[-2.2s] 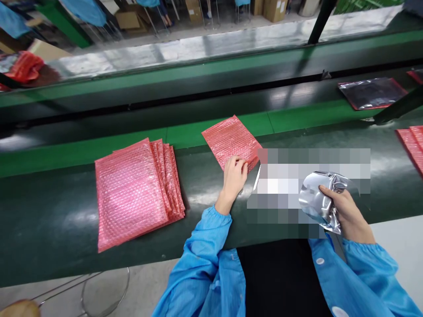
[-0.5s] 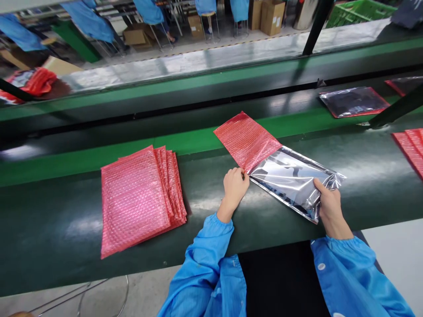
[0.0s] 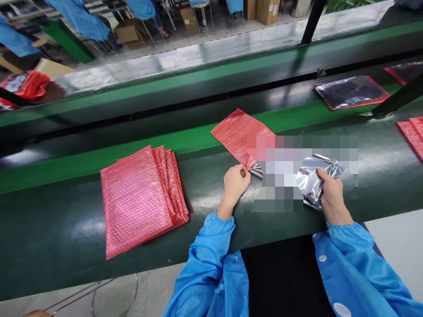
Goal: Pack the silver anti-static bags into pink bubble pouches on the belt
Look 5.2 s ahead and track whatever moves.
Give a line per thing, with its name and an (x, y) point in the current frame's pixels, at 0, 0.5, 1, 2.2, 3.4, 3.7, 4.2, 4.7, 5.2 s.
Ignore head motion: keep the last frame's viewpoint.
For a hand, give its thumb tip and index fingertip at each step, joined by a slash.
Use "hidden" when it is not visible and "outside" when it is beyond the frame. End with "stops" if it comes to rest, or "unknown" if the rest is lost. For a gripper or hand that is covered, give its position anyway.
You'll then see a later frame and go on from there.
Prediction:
pink bubble pouch: (243, 137) (238, 142) (249, 139) (280, 166) (285, 177) (285, 182) (281, 196) (281, 204) (284, 214)
silver anti-static bag: (295, 178) (296, 175) (297, 170) (297, 232) (290, 243) (288, 244) (288, 259) (289, 267) (288, 274)
left hand: (244, 173)/(246, 177) (257, 177)/(259, 181) (270, 170)/(268, 174) (288, 204)/(274, 188) (258, 212)/(256, 217) (257, 218)/(254, 222) (254, 237)/(251, 243) (255, 254)/(249, 258) (256, 266)/(247, 276)
right hand: (316, 169)/(320, 171) (313, 167)/(317, 168) (314, 170)/(316, 171) (312, 187)/(309, 191) (313, 222)/(313, 226) (315, 230)/(312, 234) (315, 246)/(315, 254) (317, 256)/(328, 271) (330, 276)/(346, 286)

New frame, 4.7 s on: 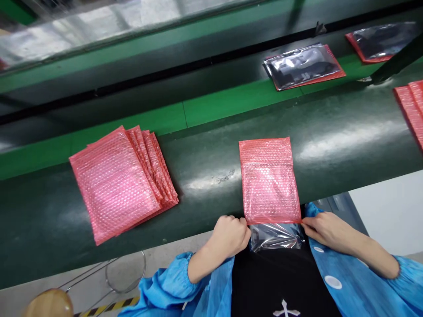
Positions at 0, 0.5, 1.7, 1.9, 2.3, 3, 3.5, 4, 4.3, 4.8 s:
pink bubble pouch: (269, 180) (271, 191) (279, 128) (276, 125) (255, 132) (113, 156) (113, 197) (104, 192) stops
silver anti-static bag: (276, 235) (275, 241) (277, 101) hidden hidden hidden hidden hidden hidden hidden
pink bubble pouch: (309, 70) (309, 70) (309, 70) (309, 70) (309, 70) (309, 70) (309, 70) (309, 70) (309, 70) (251, 70)
silver anti-static bag: (302, 67) (302, 67) (302, 67) (302, 67) (302, 67) (302, 67) (302, 67) (302, 67) (302, 67) (243, 69)
left hand: (245, 228)/(240, 232) (245, 238)/(237, 247) (225, 112)/(239, 135) (239, 109)/(242, 138) (208, 120)/(222, 141) (123, 180)/(120, 184) (123, 220)/(120, 219) (189, 177)/(194, 187) (250, 129)/(250, 136) (252, 116)/(251, 126)
right hand: (301, 224)/(310, 235) (311, 239)/(324, 246) (349, 76)/(351, 102) (322, 88)/(326, 114) (286, 100)/(288, 135) (225, 171)/(230, 175) (254, 140)/(255, 143) (256, 130)/(254, 136) (278, 97)/(276, 95) (268, 87)/(275, 84)

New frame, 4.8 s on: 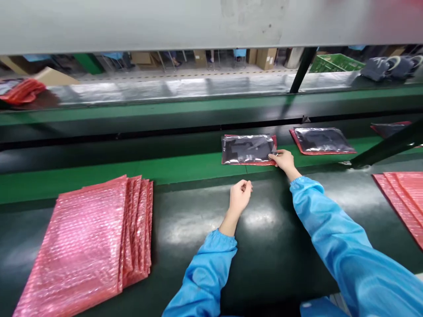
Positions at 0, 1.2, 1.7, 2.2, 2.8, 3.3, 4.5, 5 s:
pink bubble pouch: (254, 153) (254, 184) (254, 185) (254, 189) (247, 191) (208, 176) (200, 190) (200, 196)
silver anti-static bag: (248, 149) (250, 177) (250, 177) (255, 185) (265, 181) (271, 182) (282, 187) (273, 214)
left hand: (252, 182)/(251, 190) (237, 180)/(235, 181) (238, 180)/(237, 182) (247, 190)/(244, 192) (222, 180)/(222, 180) (189, 184)/(187, 181) (219, 196)/(222, 199) (218, 192)/(222, 200)
right hand: (269, 155)/(275, 153) (279, 183)/(268, 192) (278, 182)/(269, 191) (267, 188)/(268, 198) (283, 188)/(286, 193) (289, 190)/(287, 188) (296, 184)/(298, 185) (289, 199)/(289, 192)

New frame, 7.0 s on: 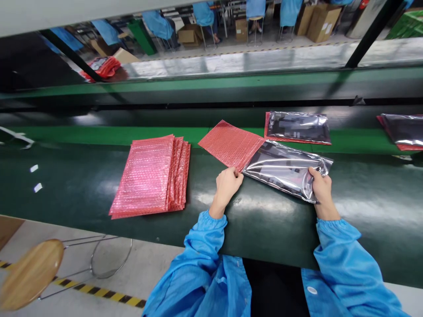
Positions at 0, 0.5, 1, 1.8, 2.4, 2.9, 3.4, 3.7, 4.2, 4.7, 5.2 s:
pink bubble pouch: (231, 146) (231, 156) (238, 151) (269, 179) (273, 193) (269, 221) (292, 217) (301, 186) (296, 185) (271, 194) (259, 202)
silver anti-static bag: (286, 171) (287, 170) (284, 193) (267, 248) (267, 257) (266, 284) (305, 176) (305, 177) hidden hidden hidden
left hand: (237, 175)/(238, 179) (257, 182)/(258, 187) (258, 179)/(253, 179) (252, 212)/(247, 204) (238, 217)/(241, 226) (232, 254)/(227, 269) (245, 174)/(224, 201) (244, 171)/(225, 199) (251, 149)/(265, 170) (230, 168)/(256, 191) (234, 190)/(234, 194)
right hand: (309, 169)/(309, 172) (305, 171)/(305, 173) (336, 194)/(316, 194) (300, 214)/(298, 218) (293, 245)/(291, 252) (296, 281)/(298, 295) unknown

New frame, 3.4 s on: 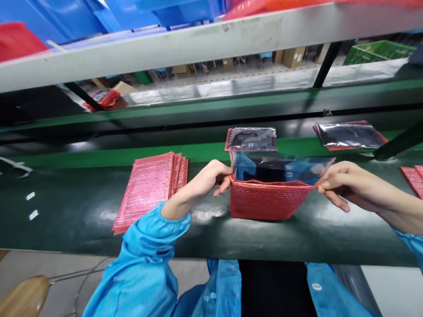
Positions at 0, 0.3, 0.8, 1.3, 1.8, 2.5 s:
pink bubble pouch: (270, 199) (276, 177) (275, 179) (260, 193) (254, 204) (140, 197)
left hand: (234, 173)/(219, 197) (233, 170)/(220, 193) (238, 154)/(251, 171) (224, 175)/(248, 192) (230, 195)/(231, 200) (141, 213)/(138, 209)

